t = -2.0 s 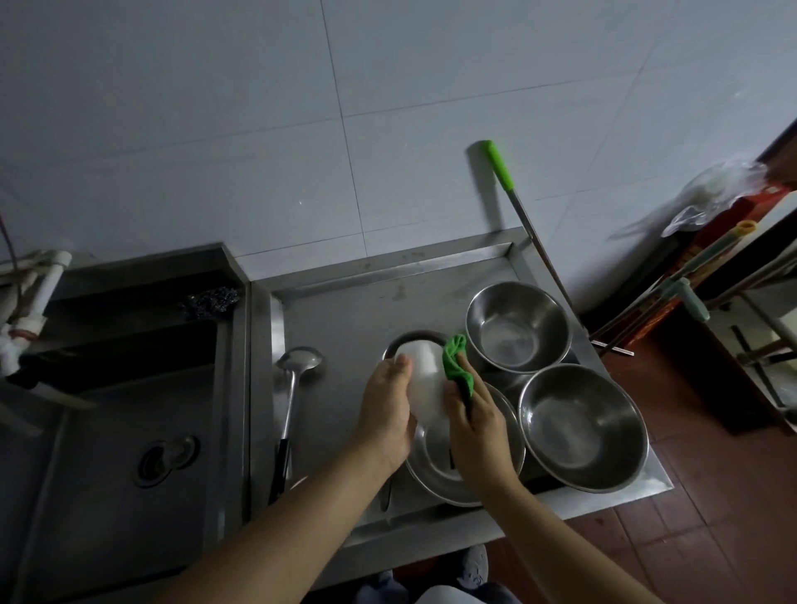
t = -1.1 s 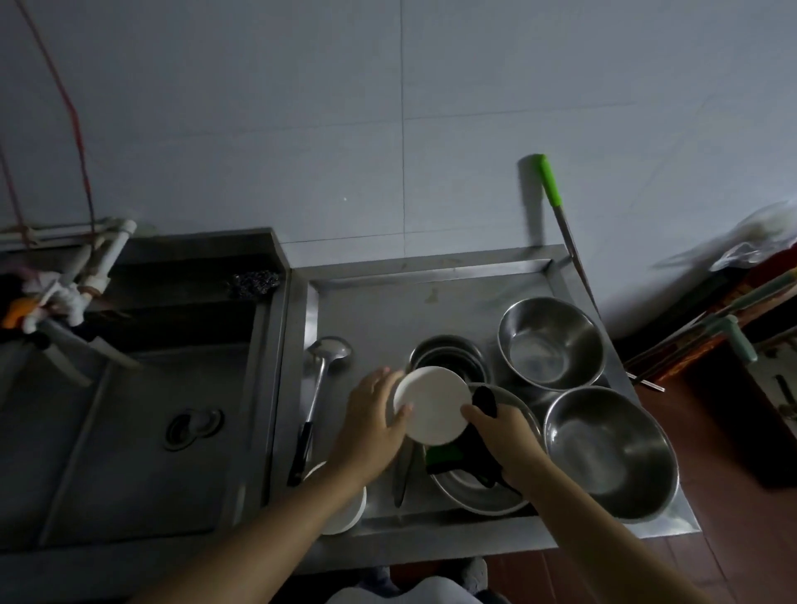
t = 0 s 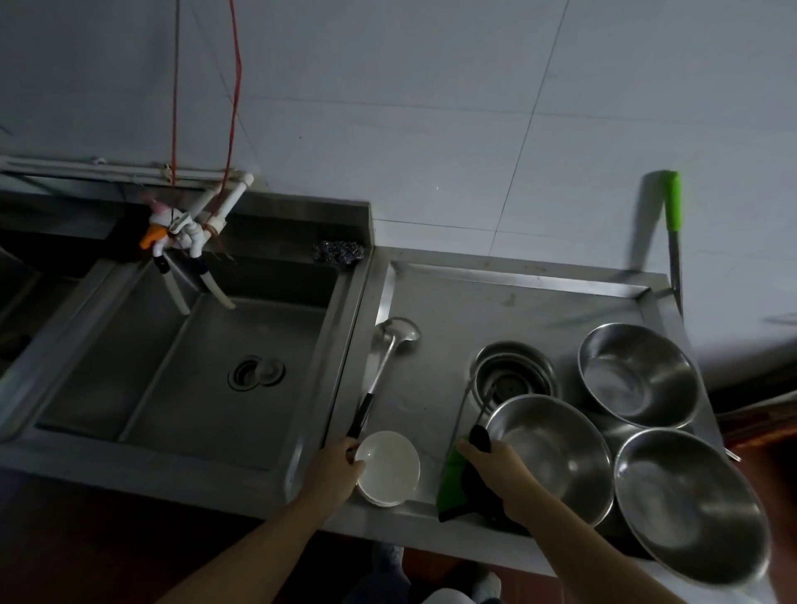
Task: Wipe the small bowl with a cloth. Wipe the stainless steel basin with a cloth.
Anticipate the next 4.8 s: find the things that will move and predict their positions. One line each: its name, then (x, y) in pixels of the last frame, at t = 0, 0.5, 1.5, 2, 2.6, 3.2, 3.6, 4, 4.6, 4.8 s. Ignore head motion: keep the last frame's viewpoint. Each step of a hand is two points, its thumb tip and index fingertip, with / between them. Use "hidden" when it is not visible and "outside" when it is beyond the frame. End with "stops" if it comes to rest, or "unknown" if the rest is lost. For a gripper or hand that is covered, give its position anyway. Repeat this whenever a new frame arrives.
small white bowl: (386, 466) (387, 464) (396, 446) (422, 329) (412, 261) stops
stack of white bowls: (385, 489) (385, 489) (397, 471) (420, 362) (410, 287) (408, 282) stops
green cloth with black trim: (463, 479) (456, 487) (440, 489) (457, 373) (432, 292) (427, 290) (453, 302) (540, 344) (600, 474) (578, 451)
stainless steel basin: (548, 461) (548, 461) (548, 461) (548, 461) (548, 461) (548, 461) (548, 461) (548, 461) (531, 464) (528, 467)
left hand: (360, 468)/(363, 449) (373, 459)/(366, 446) (380, 460)/(386, 439) (404, 311)/(411, 328) (396, 246)/(404, 265) (398, 244)/(403, 262) (395, 249)/(393, 251) (482, 337)/(485, 335) (500, 456)/(493, 451) (485, 468)/(489, 448)
right hand: (457, 445)/(467, 459) (432, 448)/(449, 462) (418, 462)/(421, 470) (442, 343)/(439, 356) (425, 273)/(422, 281) (421, 271)/(420, 279) (450, 288)/(457, 295) (545, 344)/(545, 337) (606, 478)/(605, 468) (581, 471)/(576, 438)

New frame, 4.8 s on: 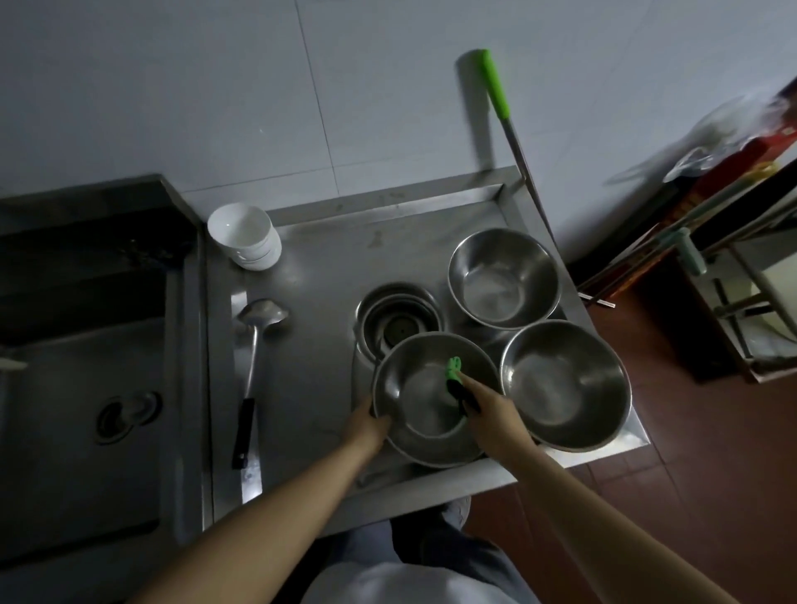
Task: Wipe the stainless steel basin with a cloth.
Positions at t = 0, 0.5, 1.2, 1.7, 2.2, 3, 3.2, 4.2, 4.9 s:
green cloth with black trim: (458, 382) (438, 407) (401, 363) (400, 391) (408, 385) (397, 402) (426, 415) (435, 411) (395, 393)
stainless steel basin: (436, 399) (441, 402) (435, 386) (423, 350) (426, 338) (427, 348) (420, 368) (415, 377) (425, 346)
left hand: (389, 424)/(390, 401) (391, 423)/(390, 394) (372, 408)/(383, 373) (369, 387)/(369, 345) (362, 373)/(368, 332) (359, 373)/(367, 325) (348, 369)/(369, 335) (337, 369)/(347, 361) (353, 375)/(362, 354)
right hand: (465, 401)/(454, 370) (423, 433)/(420, 409) (401, 395)/(391, 368) (410, 398)/(393, 375) (391, 403)/(394, 402) (388, 431)/(381, 395) (429, 451)/(416, 437) (453, 445)/(438, 437) (396, 405)/(396, 399)

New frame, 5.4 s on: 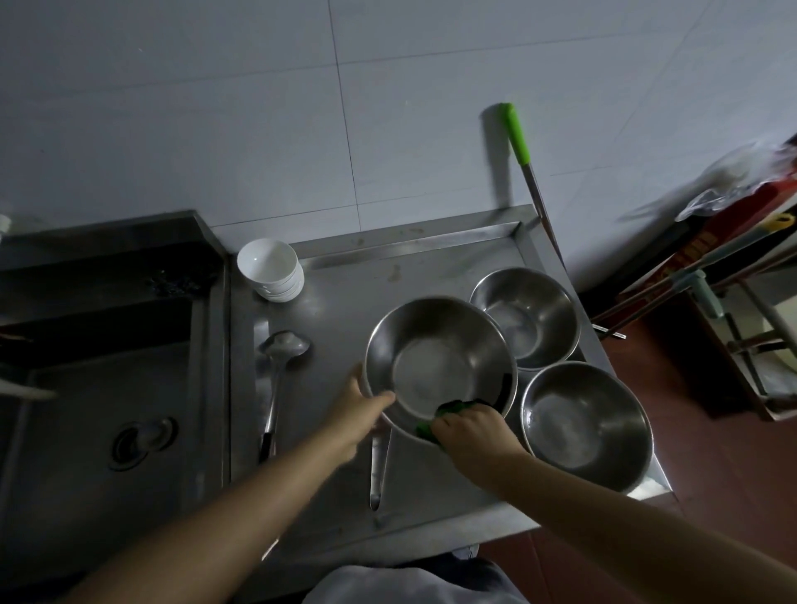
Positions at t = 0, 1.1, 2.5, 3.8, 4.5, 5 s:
green cloth with black trim: (443, 416) (424, 413) (446, 400) (418, 428) (438, 422) (448, 397)
stainless steel basin: (440, 369) (433, 359) (440, 394) (436, 381) (429, 362) (421, 341)
left hand: (393, 397)/(386, 378) (403, 417)/(409, 405) (374, 415)/(378, 393) (374, 411)/(382, 382) (368, 389)/(380, 362) (389, 355)/(384, 320)
right hand: (448, 445)/(446, 442) (443, 446)/(440, 435) (427, 439)/(416, 398) (419, 439)/(414, 427) (459, 439)/(445, 421) (469, 401)/(457, 397)

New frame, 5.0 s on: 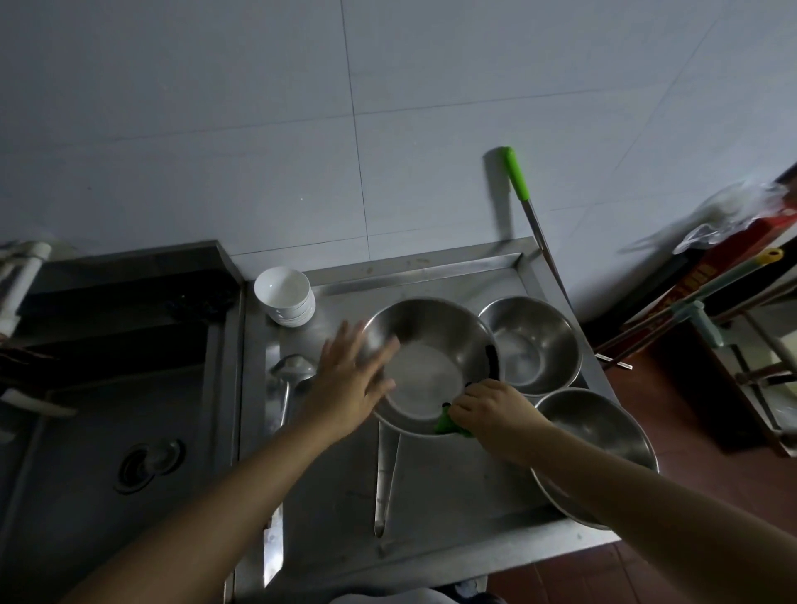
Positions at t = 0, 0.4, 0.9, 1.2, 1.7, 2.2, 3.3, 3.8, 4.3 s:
green cloth with black trim: (453, 420) (460, 367) (526, 353) (455, 339) (441, 351) (482, 390) (441, 380) (444, 426) (468, 416)
stainless steel basin: (427, 365) (413, 388) (419, 392) (429, 399) (432, 392) (438, 378) (426, 399) (428, 449) (440, 443)
left hand: (396, 377)/(392, 344) (414, 412)/(407, 414) (401, 352)/(389, 395) (414, 347)/(401, 396) (406, 333)/(428, 353) (400, 332)/(415, 355) (409, 350)/(410, 378) (403, 402)/(415, 417) (393, 395)/(404, 421)
right hand: (473, 424)/(461, 420) (462, 392)/(457, 360) (529, 335)/(528, 332) (471, 320)/(447, 335) (437, 381)/(434, 364) (473, 395)/(489, 375) (433, 404)/(437, 362) (438, 452)/(441, 411) (461, 385)/(451, 372)

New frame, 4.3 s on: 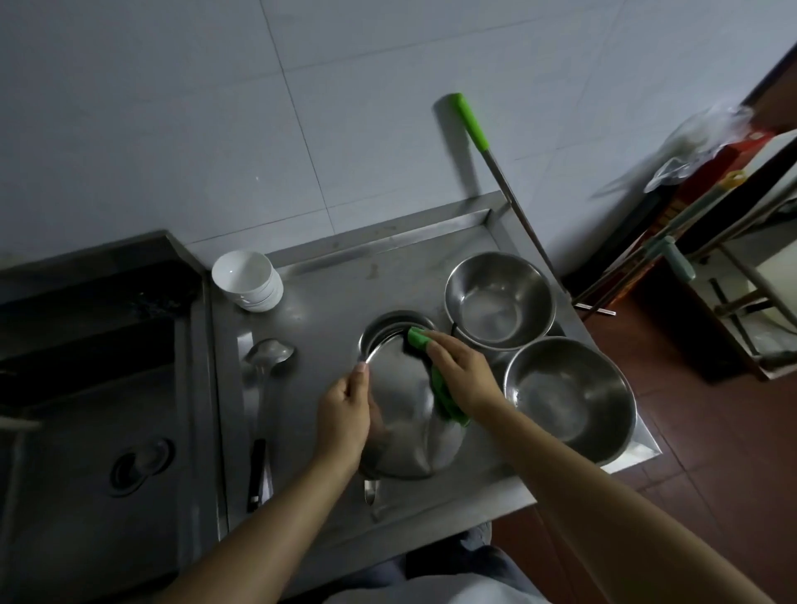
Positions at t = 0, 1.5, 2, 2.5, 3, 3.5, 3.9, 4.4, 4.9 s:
green cloth with black trim: (438, 376) (339, 362) (329, 367) (343, 349) (354, 360) (334, 365) (364, 351) (384, 350) (394, 369)
stainless steel basin: (411, 406) (381, 402) (359, 415) (339, 400) (363, 371) (362, 395) (356, 396) (336, 365) (348, 377)
left hand: (358, 364)/(372, 389) (316, 356)/(336, 363) (289, 385)/(317, 382) (280, 378)/(313, 378) (325, 386)/(351, 378) (307, 369)/(328, 370) (288, 369)/(317, 371) (285, 363)/(313, 359) (311, 346)/(318, 358)
right hand: (428, 346)/(418, 334) (340, 374)/(332, 360) (331, 380)/(318, 349) (347, 365)/(339, 331) (347, 396)/(337, 365) (337, 384)/(324, 356) (351, 343)/(344, 314) (377, 347)/(384, 316) (395, 382)/(382, 354)

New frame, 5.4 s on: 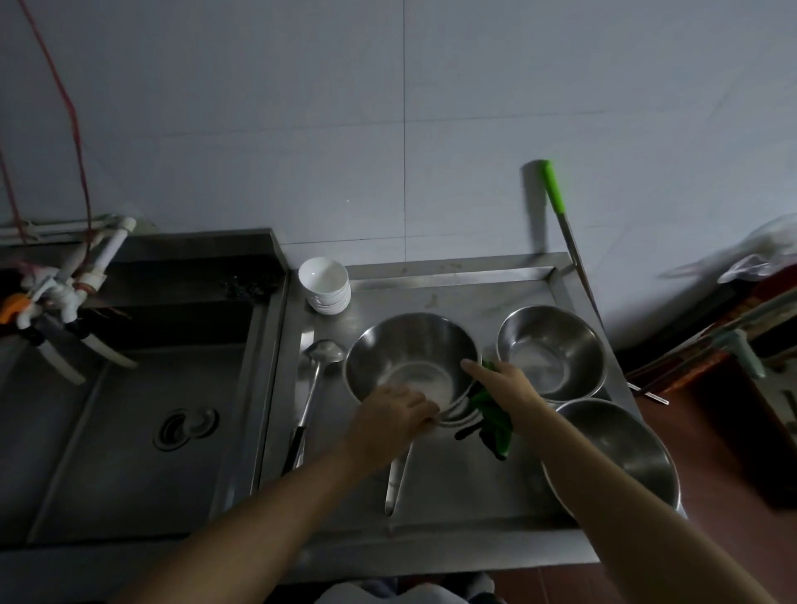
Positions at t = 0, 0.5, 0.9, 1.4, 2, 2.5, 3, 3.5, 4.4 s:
green cloth with black trim: (492, 417) (456, 462) (336, 532) (287, 569) (302, 563) (430, 517) (625, 518) (584, 468) (565, 473)
stainless steel basin: (412, 366) (376, 427) (258, 494) (218, 532) (217, 528) (190, 531) stops
stainless steel basin: (611, 463) (611, 463) (611, 463) (611, 463) (611, 463) (611, 463) (611, 463) (601, 465) (584, 476)
left hand: (433, 422)/(431, 414) (309, 453)/(286, 429) (156, 547)/(177, 530) (103, 587)/(121, 562) (122, 580)/(95, 550) (301, 479)/(298, 448) (506, 475)/(505, 444) (560, 485)/(536, 450) (532, 492)/(532, 448)
right hand: (463, 364)/(471, 382) (430, 432)/(436, 440) (310, 502)/(316, 507) (258, 539)/(263, 539) (268, 529)/(283, 536) (409, 487)/(421, 478) (615, 481)/(617, 473) (586, 501)/(579, 474) (565, 512)/(546, 454)

